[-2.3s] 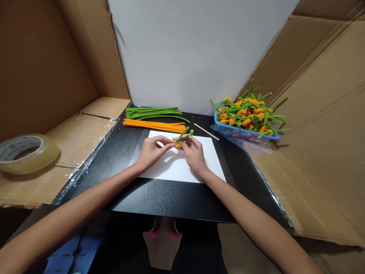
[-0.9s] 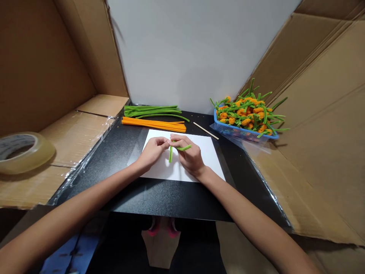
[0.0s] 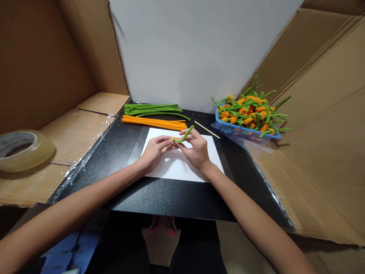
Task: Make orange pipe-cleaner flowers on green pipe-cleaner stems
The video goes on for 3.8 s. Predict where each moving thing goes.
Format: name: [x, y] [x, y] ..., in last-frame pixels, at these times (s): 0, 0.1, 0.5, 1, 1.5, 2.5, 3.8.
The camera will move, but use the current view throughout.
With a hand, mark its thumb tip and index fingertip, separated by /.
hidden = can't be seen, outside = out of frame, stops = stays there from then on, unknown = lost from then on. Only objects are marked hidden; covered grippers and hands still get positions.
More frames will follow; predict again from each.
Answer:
right hand: [176, 141]/[175, 141] [175, 142]/[174, 142] [176, 138]/[176, 141] [180, 137]/[179, 127] [179, 138]/[175, 129] [177, 139]/[174, 138] [176, 141]/[171, 142]

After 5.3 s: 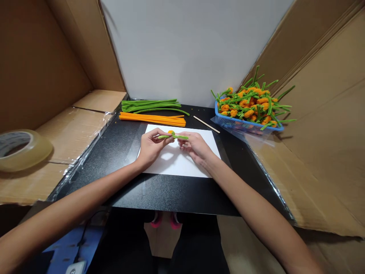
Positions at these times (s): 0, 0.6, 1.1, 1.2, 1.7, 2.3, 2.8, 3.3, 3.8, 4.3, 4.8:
orange pipe-cleaner flower with green stem: [172, 135] [171, 130] [176, 133] [180, 135] [175, 137] [172, 134] [175, 135] [169, 138] [170, 136] stops
left hand: [176, 139]/[171, 137] [172, 134]/[168, 132] [177, 138]/[177, 135] [177, 140]/[179, 136] [175, 140]/[173, 140] [174, 137]/[170, 139] [174, 137]/[172, 138] [173, 141]/[168, 145] [170, 139]/[170, 139] [174, 134]/[171, 134] [174, 136]/[170, 134]
right hand: [175, 135]/[178, 140] [171, 134]/[173, 130] [177, 131]/[178, 131] [178, 131]/[180, 131] [174, 138]/[174, 134] [173, 137]/[171, 134] [174, 133]/[174, 134] [175, 138]/[168, 140] [173, 137]/[169, 138] [173, 133]/[174, 134] [174, 132]/[177, 131]

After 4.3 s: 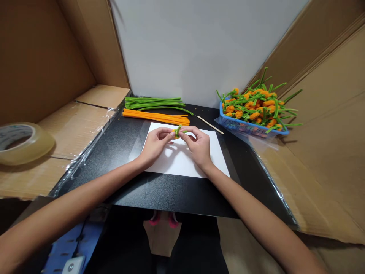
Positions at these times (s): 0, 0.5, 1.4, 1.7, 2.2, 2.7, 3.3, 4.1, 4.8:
orange pipe-cleaner flower with green stem: [177, 133] [176, 134] [175, 136] [180, 134] [175, 135] [175, 139] [169, 145] [171, 146] [167, 142]
left hand: [179, 133]/[175, 134] [179, 135]/[174, 133] [181, 138]/[173, 136] [182, 137]/[178, 135] [173, 137]/[177, 133] [177, 137]/[179, 133] [172, 124]/[170, 144] [175, 127]/[174, 151] [166, 120]/[161, 145]
right hand: [178, 132]/[179, 133] [179, 132]/[182, 131] [177, 135]/[175, 136] [180, 132]/[179, 137] [179, 135]/[177, 138] [177, 141]/[176, 143] [173, 146]/[172, 150] [177, 138]/[180, 136] [174, 144]/[177, 140]

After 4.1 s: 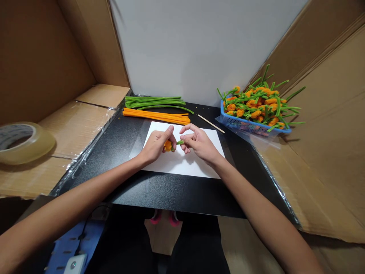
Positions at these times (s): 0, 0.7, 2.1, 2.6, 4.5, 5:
left hand: [175, 125]/[174, 150] [167, 119]/[161, 144] [163, 120]/[165, 148] [170, 121]/[168, 147] unknown
right hand: [178, 137]/[180, 134] [175, 142]/[177, 139] [167, 152]/[169, 155] [170, 148]/[169, 152] unknown

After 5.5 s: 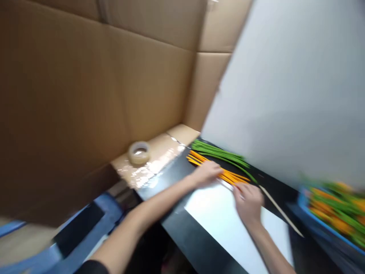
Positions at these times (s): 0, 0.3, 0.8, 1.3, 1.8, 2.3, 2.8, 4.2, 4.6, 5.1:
orange pipe cleaner: hidden hidden [236, 205] [236, 247] [217, 237] [196, 217] [194, 211] [231, 201] hidden hidden
orange pipe cleaner: hidden hidden [239, 210] [241, 255] [259, 269] outside outside outside outside outside
left hand: [224, 178]/[223, 176] [220, 170]/[222, 170] [227, 164]/[221, 166] [250, 200]/[237, 201] [243, 191]/[241, 194] [246, 195]/[240, 193] [251, 203]/[242, 195] [238, 203]/[249, 206] [239, 203]/[245, 206] [237, 203]/[237, 205]
right hand: [216, 168]/[218, 164] [256, 193]/[251, 192] [242, 218]/[241, 226] [237, 198]/[236, 192] [249, 199]/[243, 196] [249, 199]/[246, 198] [246, 199]/[244, 198] [243, 208]/[244, 207] [245, 210]/[241, 204] [244, 209]/[241, 210]

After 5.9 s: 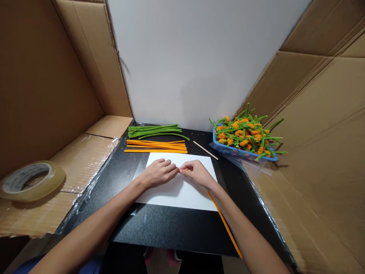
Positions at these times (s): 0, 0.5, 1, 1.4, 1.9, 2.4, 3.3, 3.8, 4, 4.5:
orange pipe cleaner: hidden hidden hidden hidden hidden hidden [135, 197] [129, 164] [137, 161] [135, 168]
orange pipe cleaner: [218, 209] [222, 217] [228, 228] [224, 218] [218, 207] [219, 208] [207, 163] [221, 181] [219, 182] [215, 183]
left hand: [176, 171]/[173, 173] [175, 173]/[172, 175] [174, 172]/[172, 173] [175, 171]/[173, 172] [177, 171]/[175, 172] [177, 172]/[175, 172] [178, 171]/[174, 174] [174, 170]/[175, 173] [171, 175]/[172, 177] [167, 176]/[173, 179]
right hand: [180, 172]/[178, 175] [180, 174]/[177, 177] [180, 171]/[177, 175] [181, 171]/[179, 176] [181, 173]/[182, 175] [182, 173]/[182, 178] [179, 171]/[175, 171] [182, 175]/[181, 180] [180, 178]/[182, 184] [177, 182]/[173, 182]

